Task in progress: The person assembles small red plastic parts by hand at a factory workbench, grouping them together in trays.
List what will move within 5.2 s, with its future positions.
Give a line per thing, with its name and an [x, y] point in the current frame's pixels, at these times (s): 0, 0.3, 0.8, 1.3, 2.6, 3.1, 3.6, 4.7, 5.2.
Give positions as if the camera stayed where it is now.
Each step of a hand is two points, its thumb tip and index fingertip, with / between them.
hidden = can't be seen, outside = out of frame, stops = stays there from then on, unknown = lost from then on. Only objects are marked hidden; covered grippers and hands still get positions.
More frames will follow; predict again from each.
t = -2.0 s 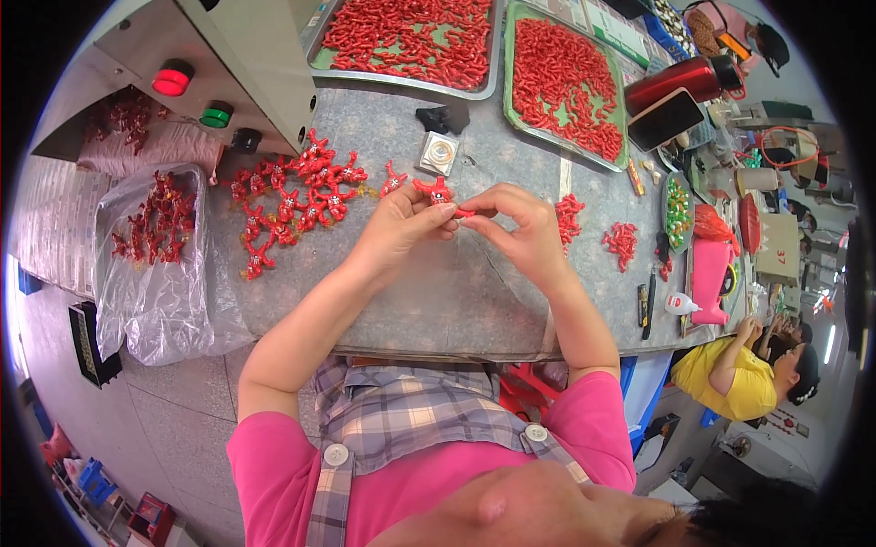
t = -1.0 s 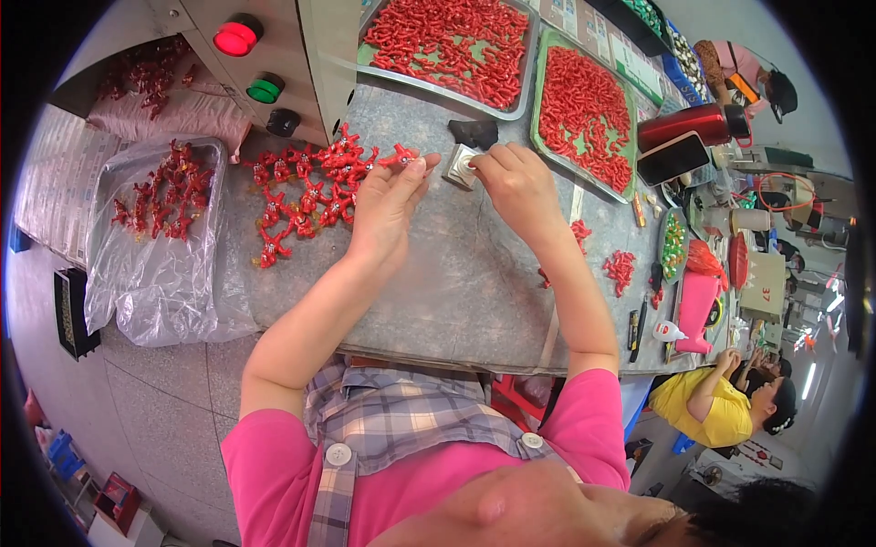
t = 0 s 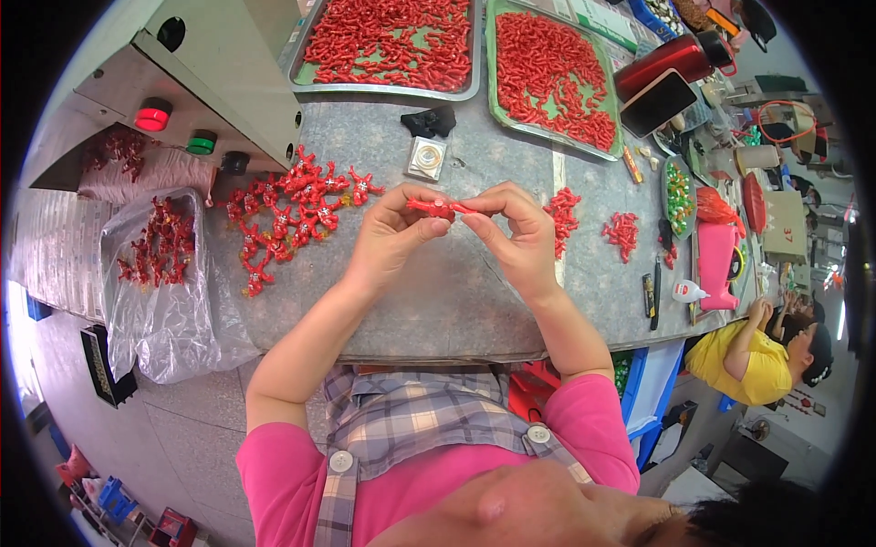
red plastic toy figure: [435, 209] [433, 217] [443, 236] [449, 248] [449, 245] [448, 246] [450, 245] [453, 248] [433, 205]
small red plastic limb: [463, 208] [459, 218] [468, 241] [473, 254] [473, 252] [473, 253] [473, 252] [471, 252] hidden
left hand: [443, 223]/[440, 199] [443, 226]/[437, 207] [451, 249]/[451, 231] [452, 259]/[454, 243] [454, 257]/[455, 242] [456, 257]/[454, 242] [455, 256]/[455, 241] [450, 250]/[450, 230] [436, 216]/[429, 195]
right hand: [465, 217]/[464, 204] [458, 227]/[459, 212] [464, 250]/[470, 236] [468, 264]/[474, 249] [469, 261]/[472, 245] [469, 261]/[472, 245] [468, 261]/[473, 246] [466, 268]/[476, 240] [478, 257]/[485, 233]

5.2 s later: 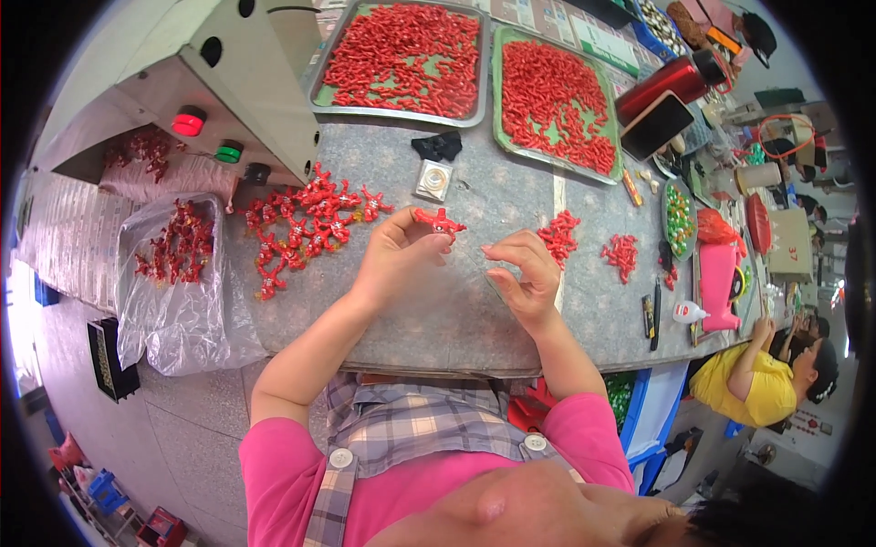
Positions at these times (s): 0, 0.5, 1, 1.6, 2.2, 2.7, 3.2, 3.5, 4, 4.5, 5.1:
red plastic toy figure: [439, 224] [403, 191] [367, 161] stops
red plastic toy figure: hidden hidden hidden [238, 211] [480, 252] [453, 254] [445, 235] [454, 246] [454, 253] [454, 255] [377, 179]
small red plastic limb: hidden hidden hidden hidden hidden hidden [552, 213] [484, 243] [476, 257] [475, 262] [438, 180]
left hand: [442, 234]/[436, 214] [369, 159]/[348, 134] [177, 147]/[176, 143] [235, 215]/[242, 197] [467, 248]/[471, 220] [453, 250]/[463, 233] [449, 236]/[453, 222] [461, 251]/[465, 237] [465, 258]/[468, 252] [465, 256]/[466, 256] [382, 178]/[389, 160]
right hand: [480, 273]/[487, 251] [476, 262]/[476, 249] [463, 256]/[461, 251] [470, 266]/[468, 260] [497, 242]/[490, 238] [564, 214]/[562, 208] [555, 216]/[558, 212] [491, 249]/[491, 238] [472, 269]/[477, 251] [477, 264]/[478, 250] [449, 177]/[447, 173]

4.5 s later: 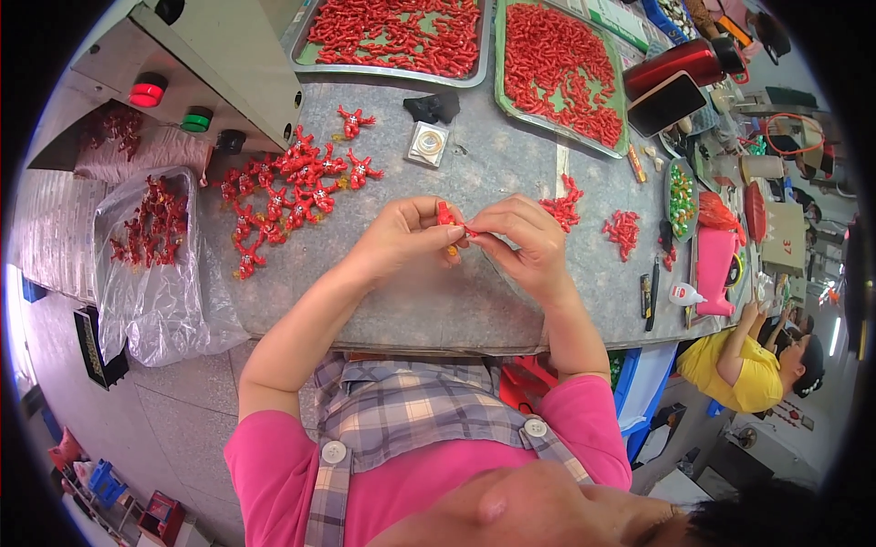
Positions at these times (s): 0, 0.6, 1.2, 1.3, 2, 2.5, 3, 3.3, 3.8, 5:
red plastic toy figure: [449, 226] [364, 142] [380, 143] [396, 149] [444, 201] [440, 198] [448, 207] [450, 213] [452, 216] [454, 232]
small red plastic limb: [472, 234] [431, 144] [447, 149] [462, 154] [469, 204] [469, 207] [469, 210] [468, 218] [466, 222] [468, 237]
left hand: [462, 227]/[462, 227] [370, 141]/[377, 121] [371, 143]/[385, 122] [386, 151]/[401, 131] [444, 206]/[446, 189] [431, 188]/[441, 185] [447, 215]/[446, 199] [447, 220]/[449, 203] [447, 225]/[451, 208] [450, 239]/[450, 231]
right hand: [474, 236]/[476, 221] [443, 140]/[441, 136] [457, 157]/[459, 149] [466, 163]/[469, 154] [470, 210]/[477, 200] unknown

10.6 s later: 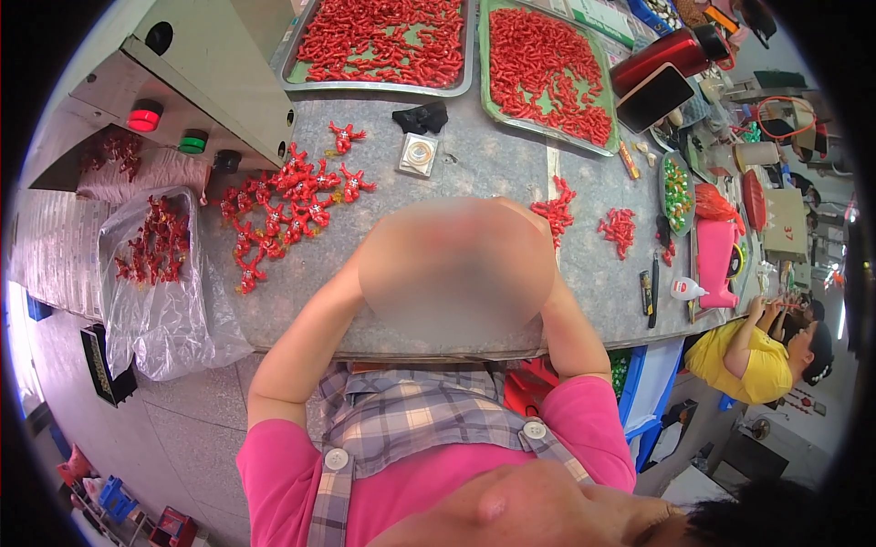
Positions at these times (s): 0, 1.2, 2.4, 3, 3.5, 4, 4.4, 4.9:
red plastic toy figure: hidden [441, 220] [387, 174] [369, 163] [422, 203] [427, 212] [435, 230] [443, 239]
small red plastic limb: hidden hidden [440, 157] [432, 156] [455, 206] [454, 215] [461, 235] [464, 247]
left hand: [452, 245]/[455, 234] [441, 230]/[443, 213] [408, 180]/[411, 174] [380, 167]/[393, 157] [436, 216]/[430, 197] [436, 223]/[434, 203] [446, 240]/[446, 224] [446, 251]/[447, 235]
right hand: [464, 240]/[464, 226] [587, 193]/[592, 192] [450, 164]/[450, 153] [450, 165]/[444, 157] [455, 212]/[455, 198] [449, 222]/[452, 211] [461, 243]/[463, 229] [464, 254]/[466, 241]

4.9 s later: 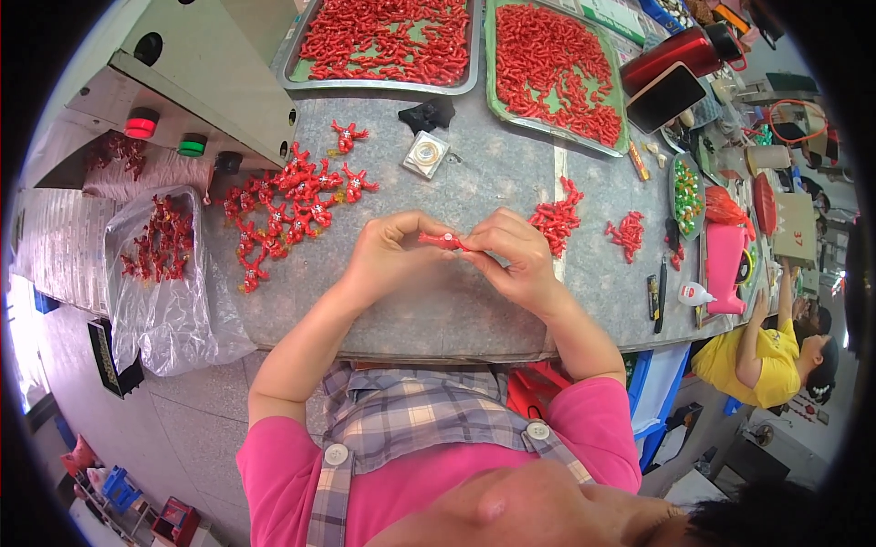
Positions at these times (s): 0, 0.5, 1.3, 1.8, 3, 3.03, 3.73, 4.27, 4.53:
red plastic toy figure: [442, 242] [441, 242] [441, 244] [441, 245] [355, 221] stops
red plastic toy figure: hidden hidden hidden hidden hidden hidden hidden [431, 215] [450, 220]
left hand: [447, 253]/[448, 236] [447, 253]/[449, 236] [449, 255]/[451, 240] [448, 254]/[450, 240] [302, 214]/[279, 195] [274, 199]/[259, 192] [158, 133]/[161, 127] [420, 211]/[435, 190] [453, 222]/[456, 193]

